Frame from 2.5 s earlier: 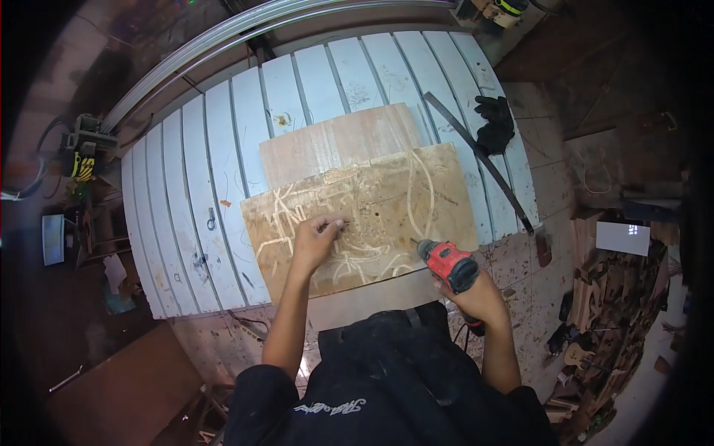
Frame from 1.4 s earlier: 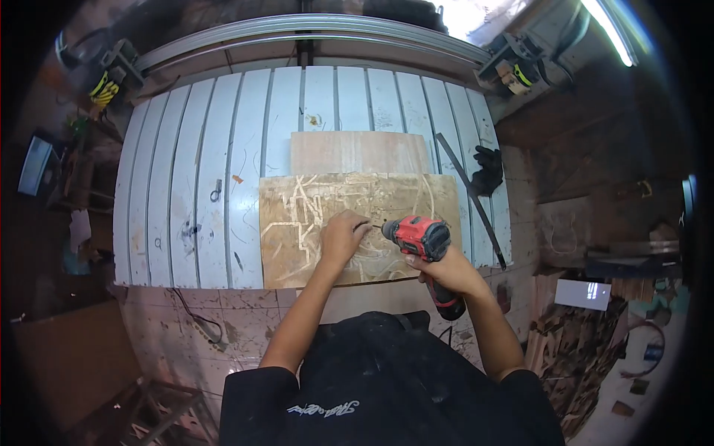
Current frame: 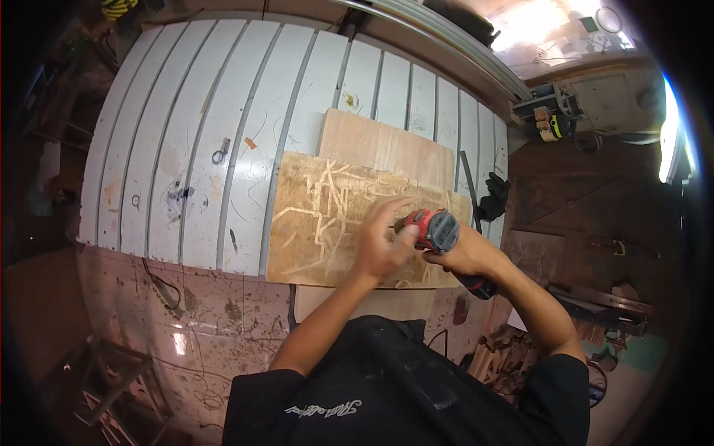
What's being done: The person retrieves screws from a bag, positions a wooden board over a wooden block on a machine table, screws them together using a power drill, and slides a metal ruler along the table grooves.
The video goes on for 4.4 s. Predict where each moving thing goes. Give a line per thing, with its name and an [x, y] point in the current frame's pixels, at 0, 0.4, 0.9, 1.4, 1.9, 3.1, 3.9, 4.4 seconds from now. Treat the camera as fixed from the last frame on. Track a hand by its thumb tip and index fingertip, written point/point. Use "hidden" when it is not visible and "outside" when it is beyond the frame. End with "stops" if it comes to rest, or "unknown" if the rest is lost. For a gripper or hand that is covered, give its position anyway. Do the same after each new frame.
red and black cordless drill: [437, 236] [437, 236] [423, 230] [422, 228] [431, 228] [461, 276] [397, 102] [363, 110]
left hand: [414, 230]/[410, 200] [443, 221]/[444, 219] [438, 224]/[441, 213] [436, 223]/[439, 211] [439, 215]/[435, 208] [340, 81]/[342, 80] [336, 98]/[333, 72] [342, 56]/[347, 52]
right hand: [427, 260]/[430, 243] [431, 250]/[430, 243] [435, 255]/[435, 243] [432, 252]/[432, 227] [445, 238]/[431, 214] [457, 292]/[460, 269] [387, 101]/[382, 102] [353, 118]/[361, 109]

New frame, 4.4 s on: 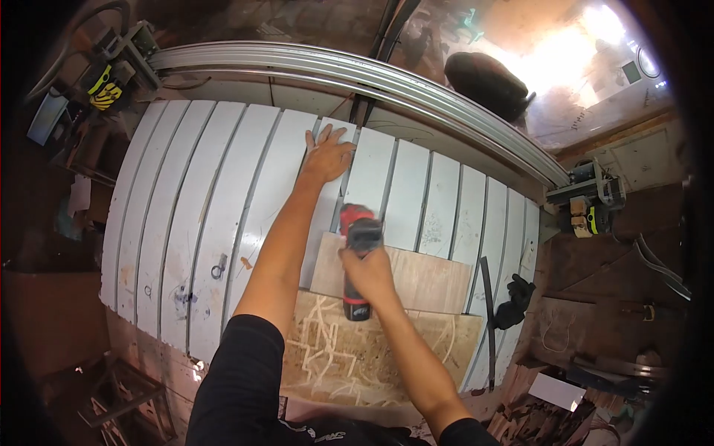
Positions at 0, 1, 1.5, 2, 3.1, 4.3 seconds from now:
red and black cordless drill: [359, 240] [349, 235] [366, 238] [369, 251] [362, 283] [361, 351]
left hand: [345, 155]/[353, 148] [348, 161]/[350, 156] [349, 143]/[349, 135] [352, 152]/[347, 143] [339, 203]/[337, 188] [333, 194]/[344, 184]
right hand: [346, 253]/[359, 235] [356, 259]/[367, 226] [351, 254]/[350, 247] [353, 261]/[353, 248] [371, 316]/[389, 271] [485, 372]/[494, 369]

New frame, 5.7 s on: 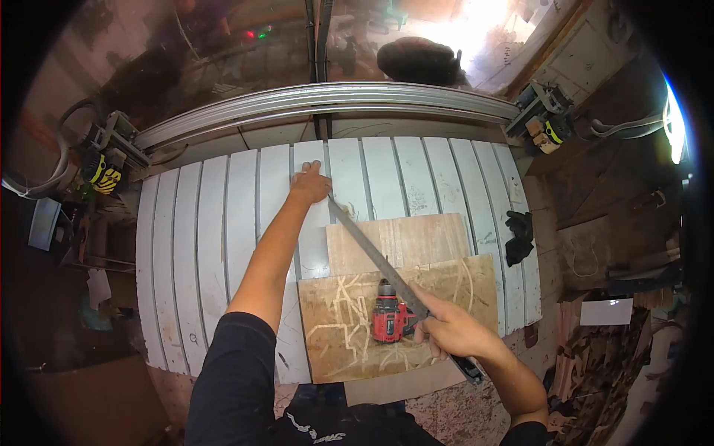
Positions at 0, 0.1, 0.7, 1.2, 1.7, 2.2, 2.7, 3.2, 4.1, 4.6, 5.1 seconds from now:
long metal ruler: [393, 277] [390, 273] [365, 258] [349, 286] [364, 287] [362, 318] [346, 335] [316, 307] [321, 270] [316, 270] [317, 260]
plywood board with carved lines: [399, 318] [399, 318] [399, 318] [399, 318] [399, 318] [405, 319] [424, 312] [426, 318] stops
left hand: [326, 187]/[328, 190] [326, 187]/[328, 189] [325, 181]/[328, 180] [323, 180]/[328, 179] [307, 278]/[305, 268] [313, 310]/[319, 311] [335, 327]/[338, 326] [271, 195]/[271, 196] [329, 125]/[326, 141] [328, 129]/[324, 141] unknown
right hand: [429, 324]/[417, 282] [424, 320]/[411, 280] [379, 302]/[385, 261] [345, 338]/[361, 293] [383, 393]/[386, 338] [380, 398]/[381, 354] [344, 406]/[352, 367] [298, 371]/[315, 340] [298, 330]/[314, 303] [292, 339]/[308, 311] [295, 334]/[310, 305]

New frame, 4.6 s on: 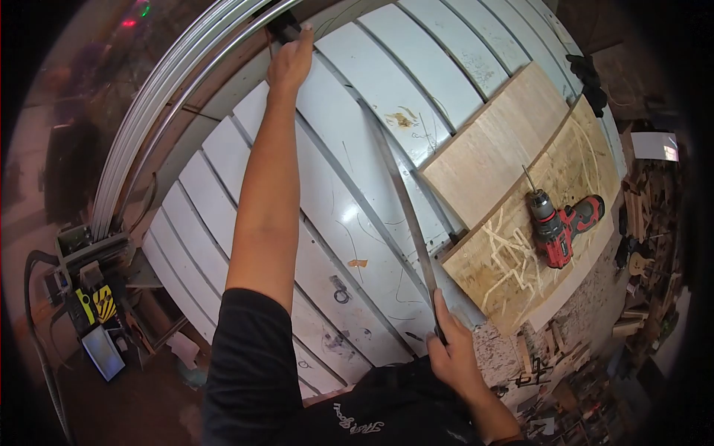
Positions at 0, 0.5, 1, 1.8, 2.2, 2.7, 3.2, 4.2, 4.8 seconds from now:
long metal ruler: [414, 226] [408, 213] [414, 164] [418, 159] [479, 167] [481, 129] [506, 140] [518, 171] [506, 205]
right hand: [434, 339]/[438, 293] [437, 334]/[438, 285] [480, 286]/[463, 226] [456, 240]/[438, 193] [538, 233]/[522, 189] [529, 189]/[511, 148] [552, 196]/[529, 154] [577, 265]/[565, 213] [567, 290]/[554, 244]

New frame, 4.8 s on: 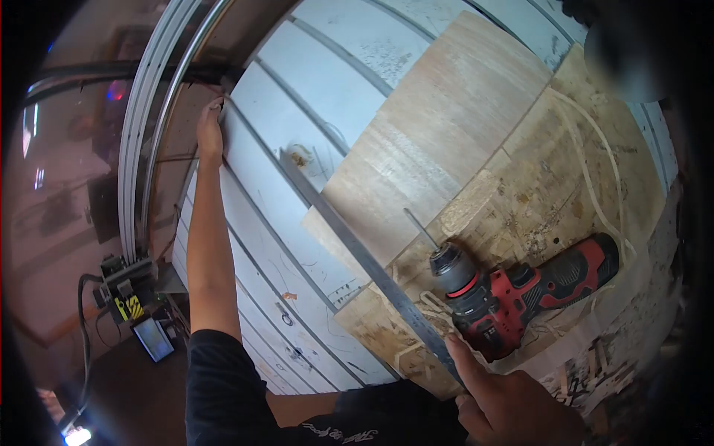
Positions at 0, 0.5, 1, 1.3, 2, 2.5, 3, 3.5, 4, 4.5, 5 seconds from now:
long metal ruler: [374, 270] [321, 331] [337, 310] [349, 313] [324, 281] [336, 278] [285, 256] [298, 265] [287, 292] [267, 321] [350, 352]
left hand: [215, 107]/[222, 99] [218, 150]/[209, 139] [215, 156]/[207, 143] [216, 168]/[214, 152] [202, 153]/[203, 141] [188, 135]/[209, 137] [184, 138]/[204, 133] [183, 141]/[203, 136] [188, 137]/[206, 121] [220, 149]/[203, 137] unknown
right hand: [466, 403]/[452, 337] [377, 441]/[371, 407] [363, 415]/[372, 391] [367, 414]/[380, 394] [332, 382]/[346, 364] [328, 387]/[341, 369] [293, 347]/[309, 327] [301, 355]/[318, 335] [310, 373]/[310, 357] [303, 373]/[301, 352] [394, 418]/[404, 413]

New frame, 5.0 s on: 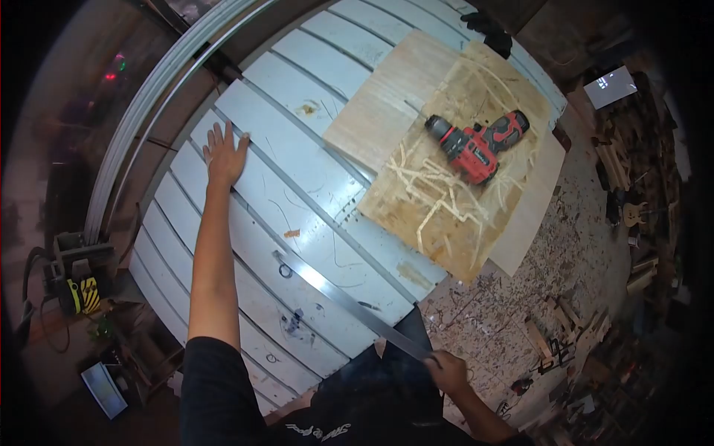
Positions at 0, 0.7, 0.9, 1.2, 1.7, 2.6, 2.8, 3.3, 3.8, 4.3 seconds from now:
long metal ruler: [351, 307] [446, 349] [448, 350] [454, 351] [457, 347] [454, 345] [470, 337] [449, 349] [430, 322] [377, 260]
right hand: [423, 362]/[430, 354] [483, 395]/[488, 397] [487, 393]/[490, 396] [487, 388]/[490, 394] [494, 377]/[497, 382] [494, 374]/[496, 378] [498, 378]/[503, 381] [488, 385]/[497, 386] [476, 362]/[485, 365] [435, 334]/[439, 328]

